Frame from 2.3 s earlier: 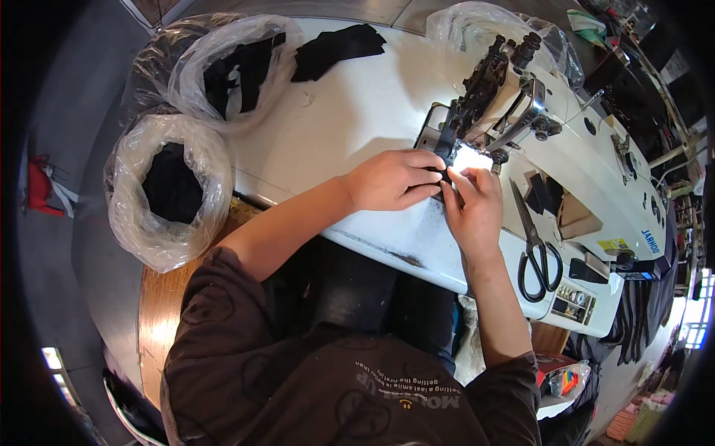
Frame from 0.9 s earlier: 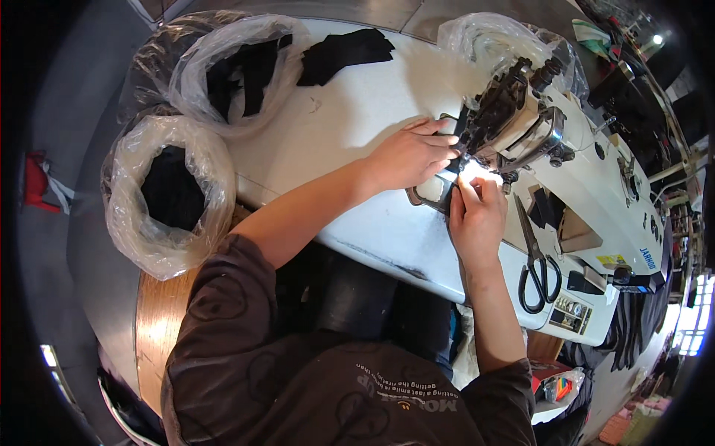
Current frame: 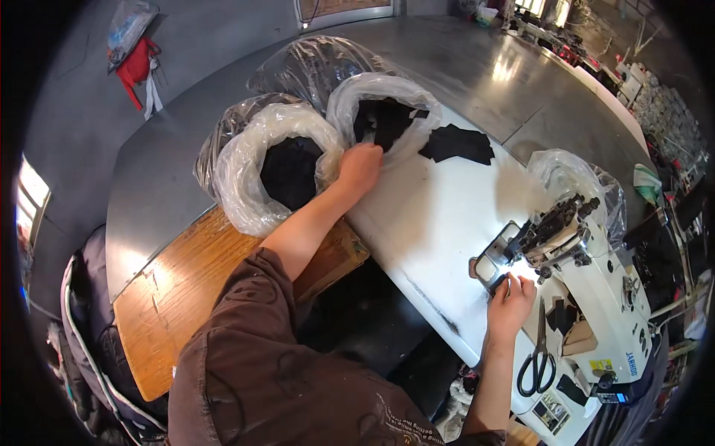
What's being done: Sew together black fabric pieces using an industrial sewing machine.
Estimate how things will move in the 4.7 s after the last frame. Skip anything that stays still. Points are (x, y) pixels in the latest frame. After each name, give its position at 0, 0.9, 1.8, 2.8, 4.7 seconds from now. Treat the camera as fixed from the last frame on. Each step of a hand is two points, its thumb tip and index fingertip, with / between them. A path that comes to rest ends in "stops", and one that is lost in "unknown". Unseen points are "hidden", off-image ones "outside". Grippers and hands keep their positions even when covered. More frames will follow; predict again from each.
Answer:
black fabric strip: hidden (431, 164) (508, 282) (497, 278) (506, 282)
small black fabric piece: hidden hidden hidden (562, 322) (491, 293)
left hand: (376, 161)/(374, 159) (438, 192)/(444, 187) (488, 279)/(495, 278) (514, 337)/(522, 334) (475, 291)/(488, 278)
right hand: (507, 283)/(511, 275) (503, 289)/(505, 282) (568, 327)/(573, 317) (557, 330)/(561, 328) (497, 299)/(500, 282)

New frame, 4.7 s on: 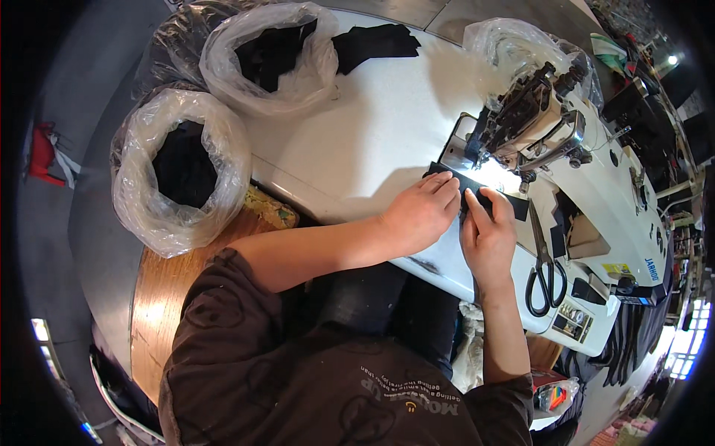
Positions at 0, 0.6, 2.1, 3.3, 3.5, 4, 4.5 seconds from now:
large black-handled scissors: (544, 259) (544, 259) (544, 259) (544, 259) (541, 255) (488, 252) (472, 221)
black fabric strip: (475, 140) (475, 140) (475, 140) (475, 140) (467, 109) (398, 131) (392, 92)
black fabric strip: (477, 191) (481, 182) (486, 169) (471, 157) (467, 145) stops
small black fabric piece: (464, 207) (465, 197) (468, 182) hidden hidden hidden hidden
left hand: (443, 209)/(453, 190) (442, 194)/(458, 179) (449, 172)/(466, 158) (458, 181)/(463, 169) (448, 153)/(457, 134) (421, 146)/(430, 141) (404, 101)/(416, 91)
right hand: (472, 212)/(470, 191) (474, 204)/(474, 184) (474, 192)/(483, 170) (481, 205)/(483, 190) (538, 277)/(545, 256) (495, 253)/(478, 264) (465, 225)/(465, 238)

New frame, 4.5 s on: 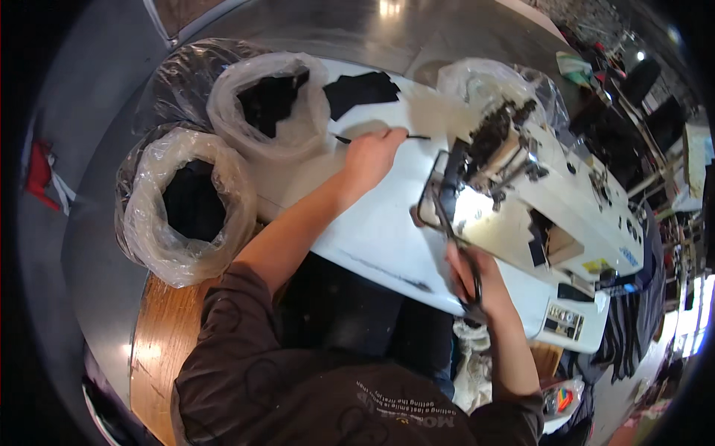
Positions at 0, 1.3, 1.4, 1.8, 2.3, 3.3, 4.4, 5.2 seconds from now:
large black-handled scissors: (457, 245) (516, 256) stops
black fabric strip: (382, 137) (364, 89) stops
black fabric strip: (452, 177) (453, 176) (452, 176) (452, 176) (451, 174) (453, 174) (454, 168) (410, 183)
left hand: (391, 144)/(402, 135) (434, 209)/(438, 206) (433, 209)/(439, 204) (440, 218)/(437, 209) (443, 208)/(439, 205) (431, 214)/(432, 211) (420, 211)/(444, 195) (431, 214)/(444, 205)
right hand: (452, 250)/(452, 262) (453, 227)/(453, 219) (453, 223)/(454, 216) (455, 216)/(457, 213) (460, 222)/(460, 217) (462, 226)/(458, 213) stops

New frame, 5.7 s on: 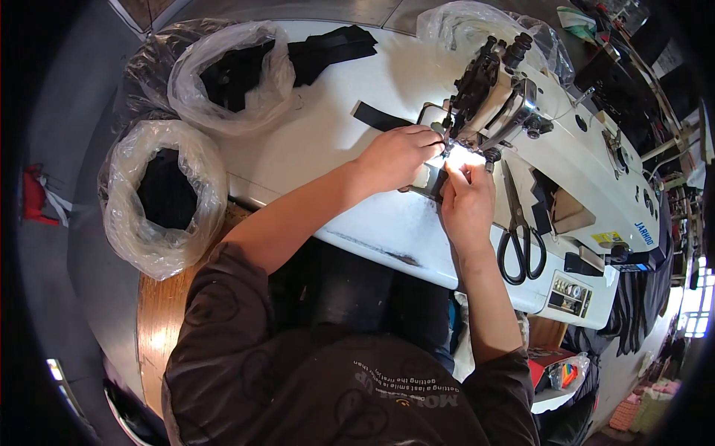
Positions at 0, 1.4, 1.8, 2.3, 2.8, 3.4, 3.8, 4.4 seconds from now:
black fabric strip: (398, 126) (426, 181) (436, 154) (443, 143) (429, 140) (438, 143) stops
small black fabric patch: hidden hidden hidden hidden (169, 185) (413, 154) (440, 179) (438, 176)
left hand: (417, 160)/(437, 148) (422, 186)/(426, 160) (418, 189)/(420, 167) (233, 198)/(231, 198) (170, 184)/(164, 183) (378, 166)/(396, 153) (415, 191)/(428, 176) (421, 188)/(429, 174)
right hand: (453, 181)/(447, 165) (435, 190)/(444, 170) (441, 185)/(448, 166) (449, 176)/(455, 161) (434, 175)/(439, 161) (443, 177)/(447, 164) (453, 181)/(452, 171) (446, 181)/(447, 168)

